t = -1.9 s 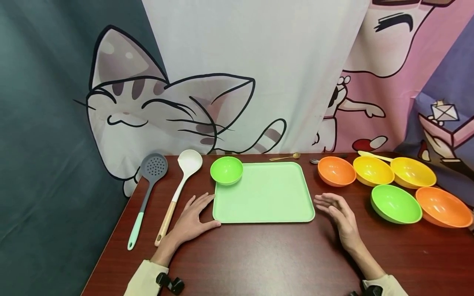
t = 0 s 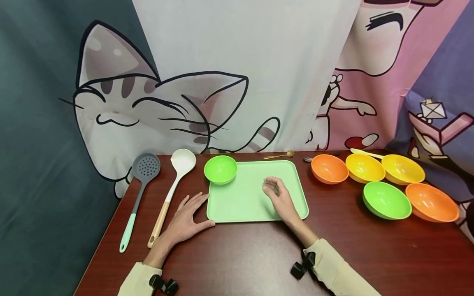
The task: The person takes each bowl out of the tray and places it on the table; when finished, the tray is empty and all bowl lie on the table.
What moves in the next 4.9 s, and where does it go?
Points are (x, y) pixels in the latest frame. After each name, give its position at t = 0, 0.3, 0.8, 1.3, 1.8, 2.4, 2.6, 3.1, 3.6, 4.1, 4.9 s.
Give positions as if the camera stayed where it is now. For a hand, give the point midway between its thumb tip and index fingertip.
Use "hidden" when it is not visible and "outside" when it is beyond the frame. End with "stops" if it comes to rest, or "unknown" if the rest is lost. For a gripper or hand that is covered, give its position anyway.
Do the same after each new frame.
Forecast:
small green bowl: (221, 169) (221, 169) (221, 169) (221, 169) (220, 177) (219, 185) (220, 190) (226, 194) (237, 197) (251, 196) (270, 198)
right hand: (264, 183) (255, 180) (239, 173) (233, 169) (232, 173) (231, 177) (231, 180) (237, 184) (248, 186) (262, 185) (285, 189)

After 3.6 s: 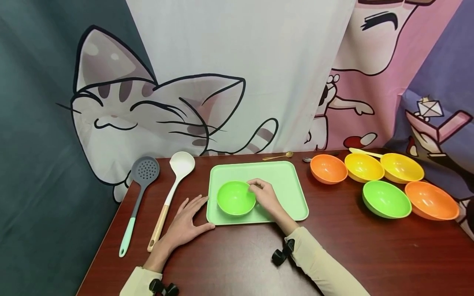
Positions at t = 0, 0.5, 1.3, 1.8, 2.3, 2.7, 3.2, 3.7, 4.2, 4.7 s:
small green bowl: (236, 198) (250, 197) (270, 199) (287, 192) (308, 197) (325, 203) (339, 204) (345, 204) stops
right hand: (247, 187) (261, 186) (284, 190) (303, 188) (324, 195) (343, 203) (359, 209) (366, 212) (366, 211) (370, 216)

